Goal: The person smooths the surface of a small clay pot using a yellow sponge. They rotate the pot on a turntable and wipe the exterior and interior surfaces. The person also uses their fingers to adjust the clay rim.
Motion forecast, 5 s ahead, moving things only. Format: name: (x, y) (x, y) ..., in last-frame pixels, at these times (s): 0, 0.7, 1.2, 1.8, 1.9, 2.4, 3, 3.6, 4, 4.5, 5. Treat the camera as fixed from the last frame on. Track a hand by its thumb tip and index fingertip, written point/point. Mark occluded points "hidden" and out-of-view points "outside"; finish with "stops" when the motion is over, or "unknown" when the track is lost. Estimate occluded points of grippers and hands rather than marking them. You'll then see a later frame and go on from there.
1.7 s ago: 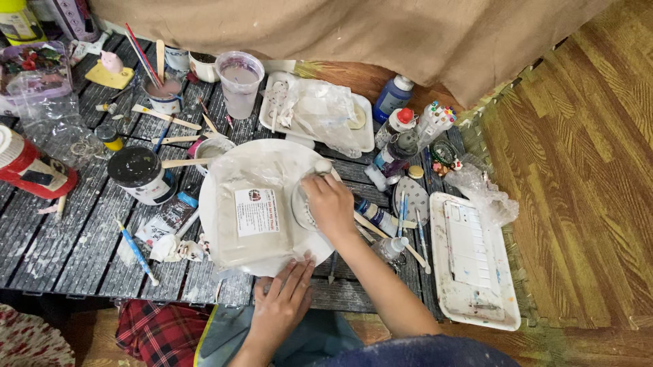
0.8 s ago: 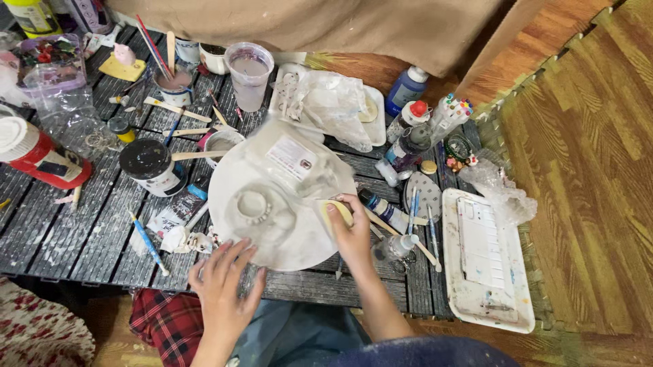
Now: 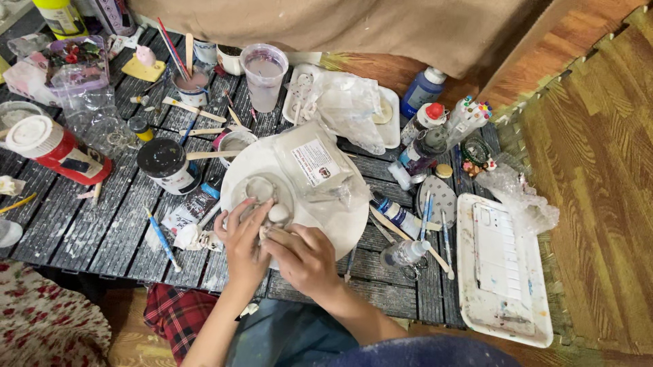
yellow sponge: (278, 234) (306, 220) (292, 227) (293, 238) (293, 243) (311, 240) (316, 241) (305, 242) (333, 236) (314, 229) (308, 226)
small gray clay pot with figurine: (267, 199) (263, 201) (264, 202) (268, 205) (267, 207) (276, 213) (276, 216) (275, 215) (269, 209) (264, 208) (264, 205)
labelled plastic bag of clay: (316, 165) (311, 166) (310, 164) (308, 164) (304, 163) (293, 161) (290, 162) (291, 161) (304, 166) (309, 165) (309, 163)
left hand: (276, 231)/(270, 203) (291, 231)/(270, 203) (288, 241)/(271, 204) (277, 253)/(274, 209) (276, 256)/(274, 210) (293, 265)/(292, 219) (294, 267)/(293, 220) (295, 263)/(293, 220) (291, 243)/(279, 220) (277, 240)/(264, 218) (274, 252)/(243, 219)
right hand: (278, 244)/(270, 238) (303, 217)/(300, 210) (296, 236)/(294, 232) (292, 246)/(290, 243) (297, 250)/(294, 247) (305, 253)/(301, 248) (307, 252)/(301, 247) (313, 246)/(308, 248) (321, 231)/(329, 223) (306, 226)/(314, 213) (308, 227)/(310, 220)

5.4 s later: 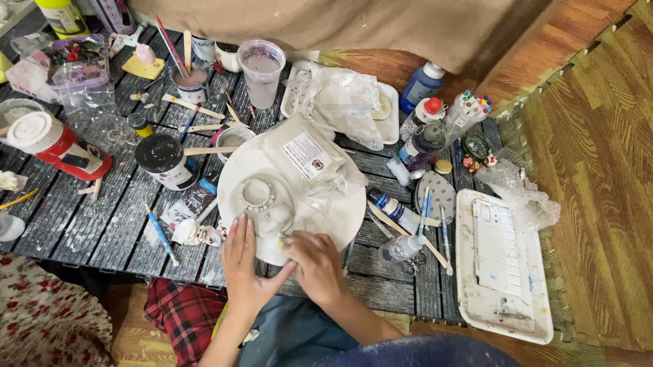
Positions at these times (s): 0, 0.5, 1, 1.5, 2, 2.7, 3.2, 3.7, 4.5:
yellow sponge: (284, 243) (318, 246) (321, 252) (306, 246) (326, 255) (349, 240) (346, 243) (349, 228) (346, 216)
small gray clay pot with figurine: (264, 203) (275, 215) (282, 217) (281, 216) (284, 219) (307, 220) (311, 218) (319, 213) (321, 214)
labelled plastic bag of clay: (305, 157) (294, 158) (281, 157) (281, 156) (278, 160) (268, 168) (264, 168) (255, 180) (257, 181)
left hand: (291, 261)/(249, 221) (310, 277)/(279, 240) (280, 276)/(246, 238) (296, 277)/(245, 232) (294, 277)/(256, 239) (296, 281)/(286, 251) (307, 280)/(294, 250) (320, 282)/(316, 254) (319, 282)/(318, 255)
right hand: (296, 254)/(290, 248) (311, 241)/(315, 237) (321, 251)/(320, 243) (313, 250)/(309, 245) (322, 253)/(321, 244) (341, 232)/(350, 227) (341, 239)/(345, 231) (346, 225)/(349, 216) (344, 215)/(347, 213)

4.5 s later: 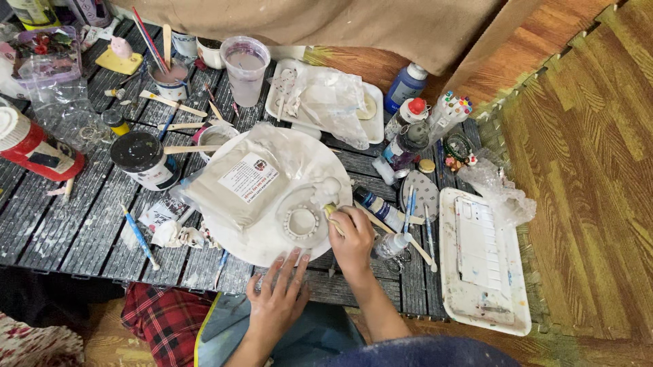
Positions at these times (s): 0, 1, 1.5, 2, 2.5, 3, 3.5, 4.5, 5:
yellow sponge: (333, 216) (352, 236) (336, 254) (350, 251) (338, 247) (312, 268) (349, 256) (316, 253) hidden
small gray clay pot with figurine: (307, 214) (305, 219) (272, 218) (293, 219) (306, 218) (306, 219) (313, 214) stops
labelled plastic bag of clay: (241, 181) (244, 178) (272, 156) (245, 168) (242, 181) (242, 181) (244, 186) stops
left hand: (305, 283)/(304, 257) (292, 284)/(289, 259) (248, 270)/(229, 239) (268, 299)/(257, 275) (276, 288)/(274, 263) (284, 294)/(280, 265) (304, 302)/(304, 273) (296, 300)/(299, 275) (299, 299)/(303, 282)
right hand: (330, 215)/(334, 213) (348, 224)/(357, 221) (339, 230)/(338, 227) (355, 232)/(357, 223) (334, 243)/(331, 233) (311, 264)/(308, 257) (335, 249)/(338, 241) (318, 256)/(318, 254) (317, 251)/(312, 246)

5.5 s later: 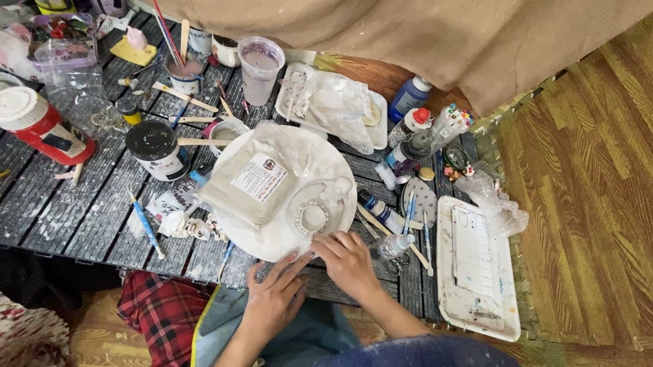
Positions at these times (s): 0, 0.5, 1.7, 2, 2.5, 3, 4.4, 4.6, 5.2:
yellow sponge: hidden hidden (345, 233) (317, 274) (256, 261) (241, 262) (256, 281) (307, 284) (301, 235)
small gray clay pot with figurine: (317, 210) (315, 220) (309, 225) (302, 222) (302, 222) (302, 222) (302, 222) (302, 222) (296, 227)
labelled plastic bag of clay: (251, 180) (253, 177) (260, 170) (256, 161) stops
small clear spray bottle: (391, 247) (391, 247) (391, 247) (391, 247) (419, 244) (335, 261) (390, 243) stops
left hand: (304, 291)/(305, 281) (291, 291)/(295, 279) (285, 274)/(281, 265) (302, 293)/(291, 271) (261, 268)/(256, 252) (240, 275)/(239, 246) (255, 291)/(247, 271) (294, 299)/(286, 277) (270, 277)/(263, 252)
right hand: (325, 251)/(315, 244) (335, 258)/(331, 253) (336, 223)/(343, 218) (325, 252)/(335, 254) (397, 253)/(442, 252) (329, 275)/(324, 246) (376, 240)/(426, 229) (326, 281)/(342, 257) (293, 235)/(296, 221)

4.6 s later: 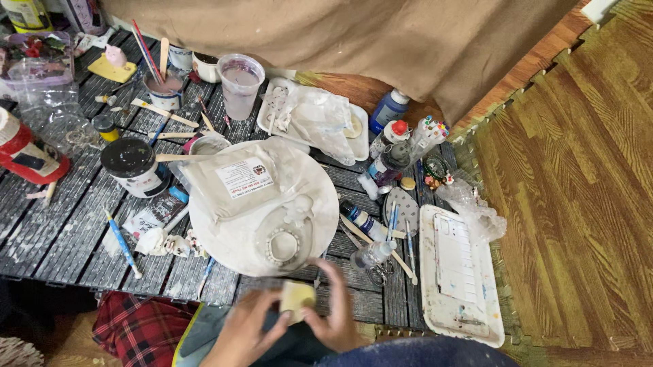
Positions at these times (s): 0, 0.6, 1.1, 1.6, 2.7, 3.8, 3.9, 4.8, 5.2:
yellow sponge: (297, 300) (290, 250) (286, 251) (289, 249) hidden (326, 247) (326, 248) (323, 246) (329, 244)
left hand: (284, 316)/(276, 294) (260, 295)/(252, 270) (261, 295)/(255, 270) (268, 296)/(261, 268) (271, 296)/(267, 269) (315, 280)/(283, 245) (320, 280)/(288, 246) (322, 274)/(281, 245) (318, 285)/(294, 259)
right hand: (316, 296)/(331, 270) (282, 251)/(284, 237) (295, 255)/(288, 250) (282, 249)/(291, 237) (297, 257)/(296, 251) (324, 237)/(322, 232) (325, 237)/(322, 232) (324, 239)/(321, 232) (330, 234)/(327, 226)

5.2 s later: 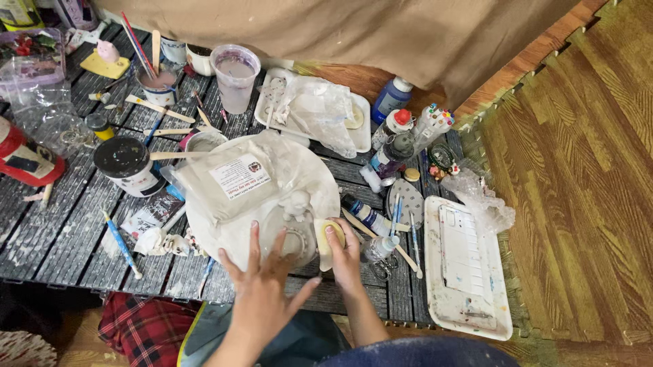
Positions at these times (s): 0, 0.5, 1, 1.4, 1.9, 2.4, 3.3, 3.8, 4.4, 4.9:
yellow sponge: (329, 239) (328, 239) (325, 241) (325, 242) (318, 247) (316, 248) (325, 241) (316, 246) (322, 239) (339, 227)
left hand: (316, 283)/(292, 255) (308, 288)/(282, 262) (323, 285)/(296, 241) (306, 287)/(275, 240) (298, 289)/(289, 244) (296, 293)/(283, 257) (293, 286)/(285, 233) (286, 307)/(277, 266) (291, 282)/(294, 247) (274, 281)/(275, 256)
right hand: (330, 229)/(327, 220) (328, 228)/(324, 223) (325, 229)/(320, 223) (324, 232)/(319, 227) (317, 236)/(313, 230) (314, 237)/(310, 232) (322, 230)/(319, 226) (314, 236)/(311, 232) (320, 229)/(317, 225) (344, 212)/(339, 205)

